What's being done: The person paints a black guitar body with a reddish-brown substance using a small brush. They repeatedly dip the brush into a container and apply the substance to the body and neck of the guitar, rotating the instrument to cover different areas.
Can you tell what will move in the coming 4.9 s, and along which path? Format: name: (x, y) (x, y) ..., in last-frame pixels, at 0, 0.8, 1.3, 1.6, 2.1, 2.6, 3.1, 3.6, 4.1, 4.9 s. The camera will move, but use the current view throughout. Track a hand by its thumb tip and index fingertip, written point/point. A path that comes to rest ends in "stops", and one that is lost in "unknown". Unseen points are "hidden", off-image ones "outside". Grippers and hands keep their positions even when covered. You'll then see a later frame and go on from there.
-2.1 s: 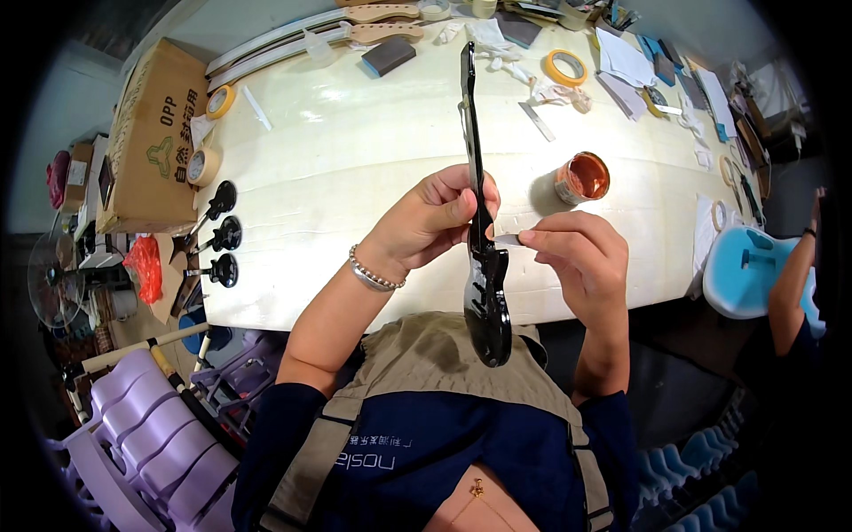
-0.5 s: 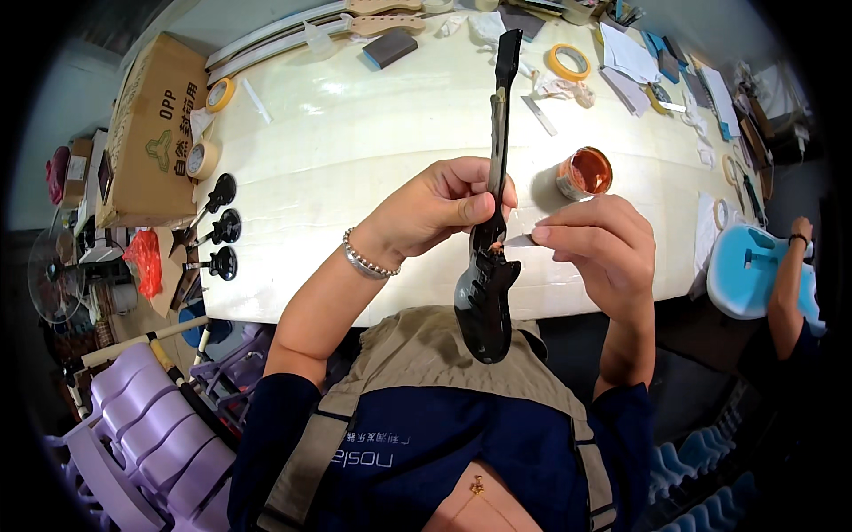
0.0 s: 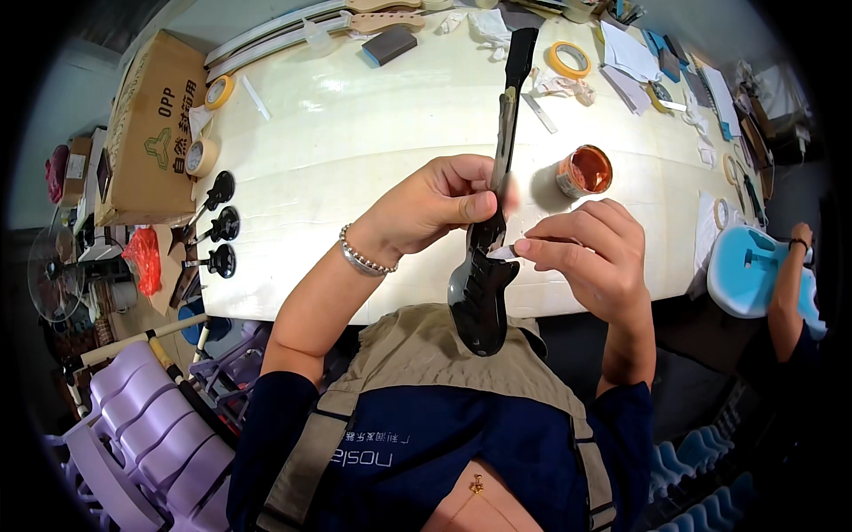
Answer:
small black guitar: (485, 243) (490, 204) (488, 228) (491, 219) (494, 218) (492, 218) (490, 220) (494, 213) (498, 219) (476, 220)
pointed metal applicator blade: (507, 251) (518, 235) (513, 243) (522, 234) (526, 241) (526, 253) (505, 245) (513, 233) (551, 266) (609, 287)
left hand: (496, 202)/(506, 206) (482, 231)/(459, 220) (487, 257)/(465, 251) (490, 256)/(473, 256) (493, 261)/(475, 260) (491, 257)/(474, 254) (492, 253)/(469, 249) (496, 256)/(482, 255) (494, 251)/(476, 243) (455, 247)/(427, 228)
right hand: (541, 257)/(530, 243) (522, 266)/(525, 234) (523, 275)/(529, 244) (543, 273)/(545, 239) (539, 278)/(540, 246) (535, 287)/(533, 254) (523, 278)/(527, 246) (531, 277)/(534, 239) (562, 285)/(552, 255) (622, 298)/(616, 272)

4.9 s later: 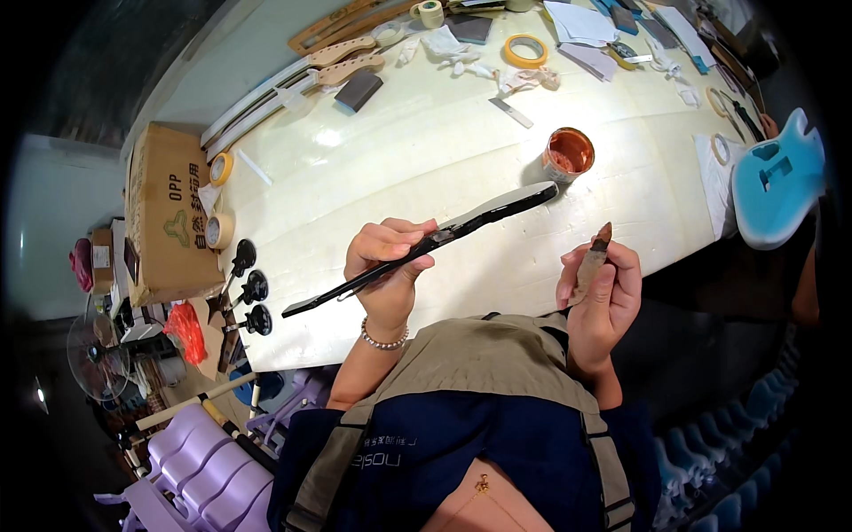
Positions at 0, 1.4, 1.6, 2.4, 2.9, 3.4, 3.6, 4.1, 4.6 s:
small black guitar: (447, 233) (472, 196) (454, 216) stops
pointed metal applicator blade: (592, 261) (561, 251) (557, 252) (504, 226) (494, 244) (489, 239) (486, 247) (486, 246) (482, 252)
left hand: (435, 262)/(405, 251) (457, 229)/(461, 201) (456, 234)/(437, 223) (443, 264)/(420, 269) (445, 266)/(414, 271) (444, 264)/(413, 271) (445, 260)/(416, 267) stops
right hand: (608, 268)/(596, 245) (574, 253)/(559, 235) (568, 258)/(556, 237) (533, 262)/(527, 230) (522, 275)/(515, 242) (516, 273)/(512, 242) (517, 278)/(513, 248) (520, 274)/(512, 245) (514, 283)/(507, 255)

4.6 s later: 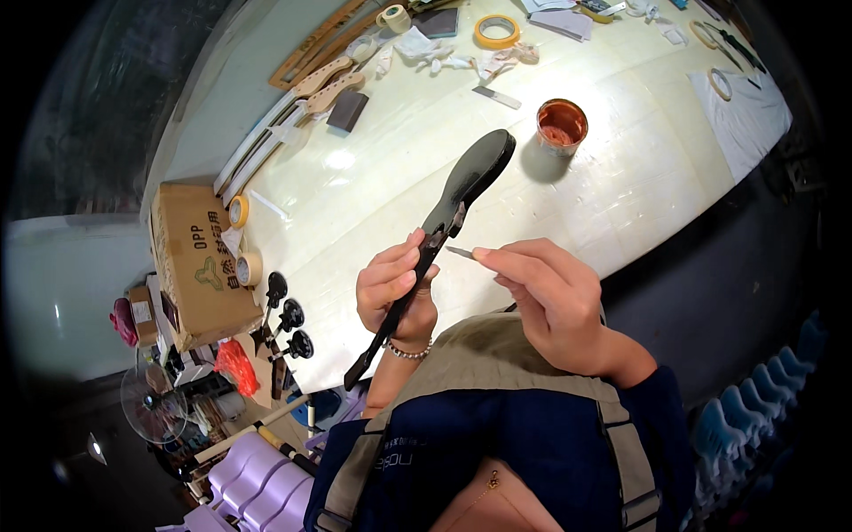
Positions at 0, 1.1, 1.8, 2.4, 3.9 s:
small black guitar: (439, 225) (439, 226) (437, 223) (424, 211) (449, 213)
pointed metal applicator blade: (465, 253) (485, 255) (579, 186) (544, 195) (484, 239)
left hand: (440, 262)/(410, 273) (426, 266)/(392, 272) (394, 258)/(377, 251) (465, 225)/(384, 177) (433, 222)/(458, 189)
right hand: (507, 277)/(486, 252) (520, 276)/(500, 253) (541, 231)/(564, 148) (488, 214)/(528, 155) (517, 254)/(504, 239)

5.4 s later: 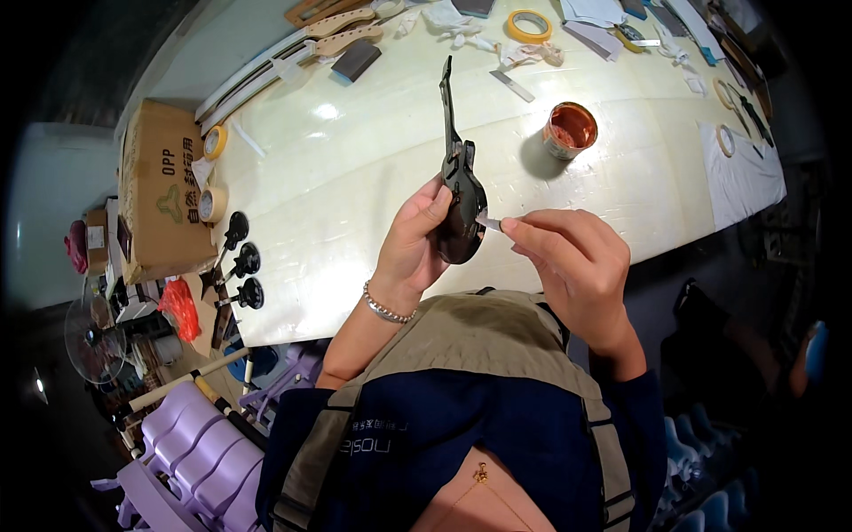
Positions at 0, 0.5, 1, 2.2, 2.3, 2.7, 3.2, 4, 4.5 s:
pointed metal applicator blade: (494, 223) (479, 240) (493, 227) (512, 214) (514, 198) (509, 231) (494, 235) (512, 228) (500, 241)
right hand: (528, 239)/(518, 226) (518, 247)/(505, 231) (524, 245)/(515, 226) (535, 233)/(529, 213) (541, 219)/(535, 198) (536, 248)/(533, 229) (542, 249)/(522, 230) (533, 244)/(524, 226) (531, 250)/(526, 230)

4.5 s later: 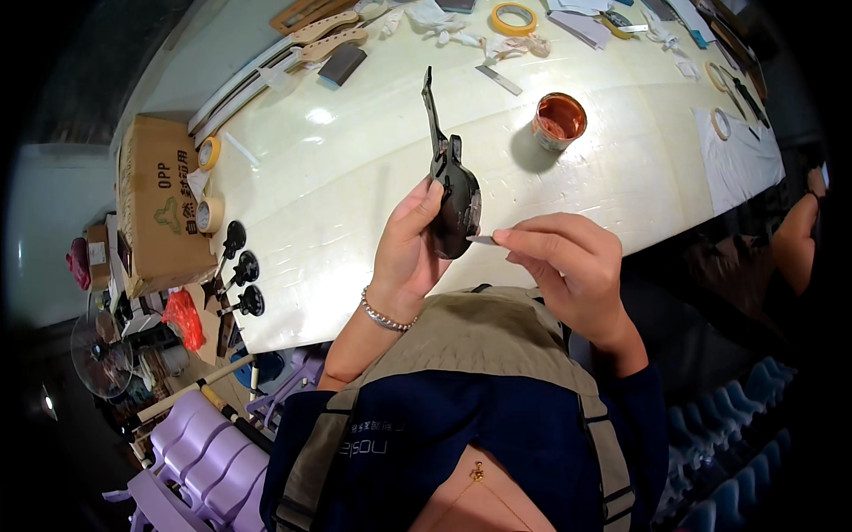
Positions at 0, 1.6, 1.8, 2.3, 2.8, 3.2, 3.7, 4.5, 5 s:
pointed metal applicator blade: (486, 239) (494, 227) (498, 215) (488, 226) (491, 220) (492, 220) (495, 200) (478, 206) (495, 198)
left hand: (434, 179)/(458, 163) (431, 183)/(458, 170) (430, 184)/(458, 171) (429, 186)/(456, 181) (429, 183)/(454, 171) (438, 181)/(458, 167) stops
right hand: (518, 247)/(511, 227) (520, 242)/(512, 223) (520, 233)/(514, 212) (517, 237)/(513, 219) (519, 233)/(514, 214) (527, 231)/(515, 220) (514, 217)/(504, 199) (487, 230)/(486, 203) (519, 214)/(511, 195)

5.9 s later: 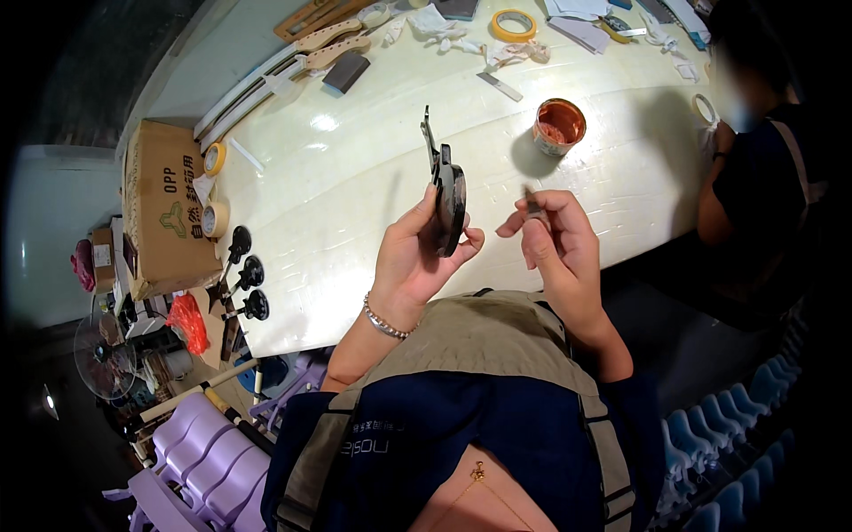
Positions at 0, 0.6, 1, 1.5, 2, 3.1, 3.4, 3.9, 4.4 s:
small black guitar: (447, 189) (440, 201) (455, 215) (462, 212) (468, 207) (458, 210) (468, 206) (461, 196) (454, 185)
pointed metal applicator blade: (534, 207) (555, 205) (536, 192) (551, 182) (564, 188) (590, 167) (581, 137) (578, 129) (576, 120)
left hand: (427, 188)/(455, 177) (424, 192)/(447, 183) (444, 198)/(456, 202) (438, 202)/(455, 199) (475, 286)/(459, 263) (457, 222)/(464, 223) (452, 211)/(456, 199) (443, 206)/(446, 188) (447, 193)/(443, 176)
right hand: (529, 223)/(521, 205) (508, 217)/(529, 177) (491, 214)/(502, 161) (506, 206)/(521, 148) (507, 199)/(537, 151) (569, 177)/(583, 154) (592, 141)/(585, 132) (560, 137)/(561, 137) (578, 129)/(582, 128)

